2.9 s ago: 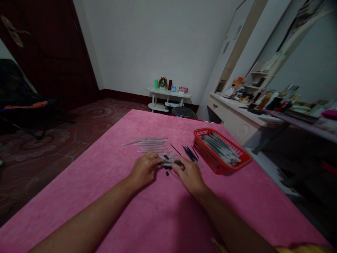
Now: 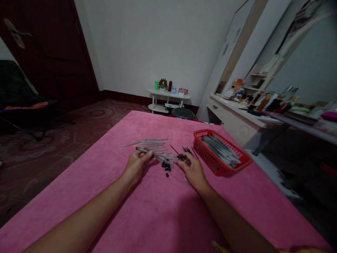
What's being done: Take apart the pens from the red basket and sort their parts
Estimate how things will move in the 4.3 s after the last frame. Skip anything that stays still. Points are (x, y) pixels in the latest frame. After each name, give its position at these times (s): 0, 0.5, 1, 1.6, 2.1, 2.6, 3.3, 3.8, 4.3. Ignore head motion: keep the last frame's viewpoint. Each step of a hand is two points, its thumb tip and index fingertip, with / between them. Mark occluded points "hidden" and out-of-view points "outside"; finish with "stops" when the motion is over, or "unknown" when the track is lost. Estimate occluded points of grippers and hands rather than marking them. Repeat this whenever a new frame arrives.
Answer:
gray pen: (151, 153) (151, 154) (152, 154) (156, 158) (156, 160) (160, 163) (222, 142) hidden hidden
translucent pen cap: (175, 159) (175, 160) (171, 161) (170, 162) (171, 164) hidden hidden hidden hidden
left hand: (154, 152)/(151, 151) (155, 152)/(152, 151) (155, 152)/(152, 152) (157, 155)/(156, 156) (158, 159)/(153, 159) (160, 164)/(156, 161) (149, 155)/(151, 153) stops
right hand: (178, 161)/(177, 158) (178, 162)/(176, 159) (175, 164)/(172, 161) (176, 163)/(171, 162) (177, 165)/(172, 164) (175, 170)/(177, 176) (230, 141)/(229, 141) (215, 145)/(215, 144) (193, 166)/(194, 165)

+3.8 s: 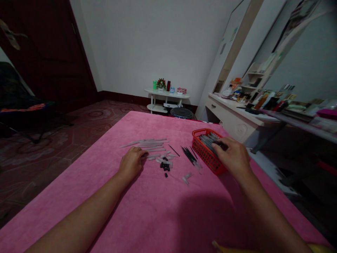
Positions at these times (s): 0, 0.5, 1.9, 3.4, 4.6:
gray pen: (150, 150) (149, 151) (147, 154) (148, 156) (159, 163)
small black pen tip: (166, 175) (166, 175) (166, 175) (167, 172) (173, 164)
thin black pen refill: hidden (190, 157) (176, 163) hidden hidden
left hand: (145, 157)/(149, 155) (146, 157)/(149, 156) (147, 157)/(152, 156) (150, 157)/(153, 156) (157, 165)/(161, 163)
right hand: (214, 144)/(213, 143) (192, 165)/(192, 165) (184, 166)/(181, 166) (169, 173)/(165, 173) (175, 167)/(172, 165)

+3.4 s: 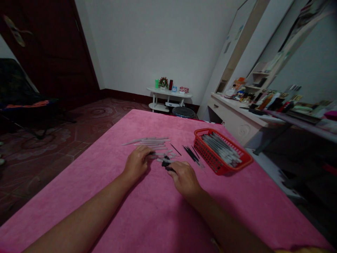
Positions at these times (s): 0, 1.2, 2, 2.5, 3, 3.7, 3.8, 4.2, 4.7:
gray pen: (150, 155) (161, 162) stops
small black pen tip: (168, 171) (175, 163) (175, 164) hidden hidden hidden hidden hidden hidden
left hand: (152, 155)/(155, 154) (159, 163)/(163, 162) stops
right hand: (170, 171)/(167, 171) (177, 166)/(174, 164) (176, 167)/(173, 163) (176, 166)/(172, 163) (177, 165)/(174, 167) stops

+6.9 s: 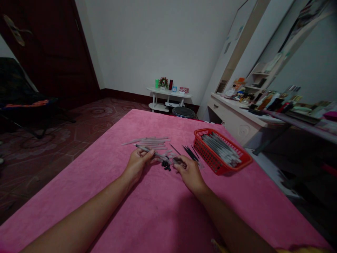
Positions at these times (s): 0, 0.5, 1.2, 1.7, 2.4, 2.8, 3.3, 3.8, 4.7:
gray pen: (151, 153) (156, 157) (159, 162) (165, 156) (221, 144) hidden hidden hidden hidden
left hand: (156, 151)/(152, 152) (159, 154)/(153, 154) (162, 162)/(155, 161) (160, 154)/(159, 152) (135, 146)/(138, 142) (133, 149)/(135, 146) (134, 150)/(135, 146) (134, 150)/(136, 146) (131, 146)/(135, 143)
right hand: (175, 164)/(171, 162) (173, 167)/(168, 162) (174, 170)/(173, 171) (180, 161)/(179, 164) (230, 148)/(233, 150) unknown

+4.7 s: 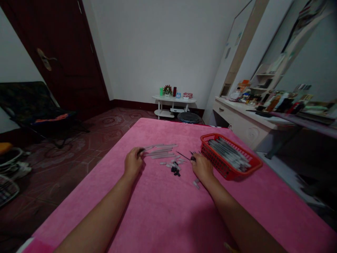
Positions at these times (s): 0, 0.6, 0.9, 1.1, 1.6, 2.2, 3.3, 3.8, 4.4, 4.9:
gray pen: (144, 149) (162, 145) (161, 146) (161, 148) (167, 155) (154, 145) (171, 157) stops
left hand: (142, 153)/(145, 150) (157, 153)/(164, 146) (157, 155)/(163, 148) (160, 155)/(164, 150) (163, 161)/(172, 154) (154, 148)/(157, 145) (167, 162)/(174, 157) (170, 164)/(176, 158) stops
right hand: (193, 161)/(192, 160) (194, 159)/(189, 157) (193, 160)/(187, 158) (194, 160)/(188, 158) (189, 161)/(183, 157) (179, 176)/(179, 173) (184, 163)/(183, 161) (184, 162)/(183, 162) (185, 160)/(185, 166) (184, 160)/(185, 166)

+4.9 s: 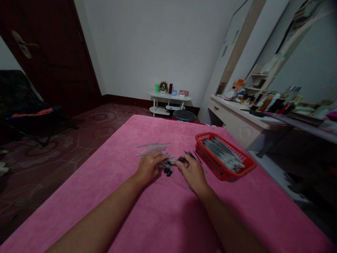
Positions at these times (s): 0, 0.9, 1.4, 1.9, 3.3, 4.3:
gray pen: (163, 161) (164, 161) (164, 162) (153, 148) (162, 157) (166, 156)
left hand: (161, 165)/(170, 158) (161, 165)/(171, 159) (161, 165)/(171, 159) (157, 151)/(153, 148) (166, 155)/(160, 156) (167, 156)/(163, 155)
right hand: (178, 161)/(179, 166) (178, 161)/(181, 169) (177, 160)/(179, 170) (190, 189)/(189, 183) (177, 163)/(175, 164) (182, 160)/(182, 162)

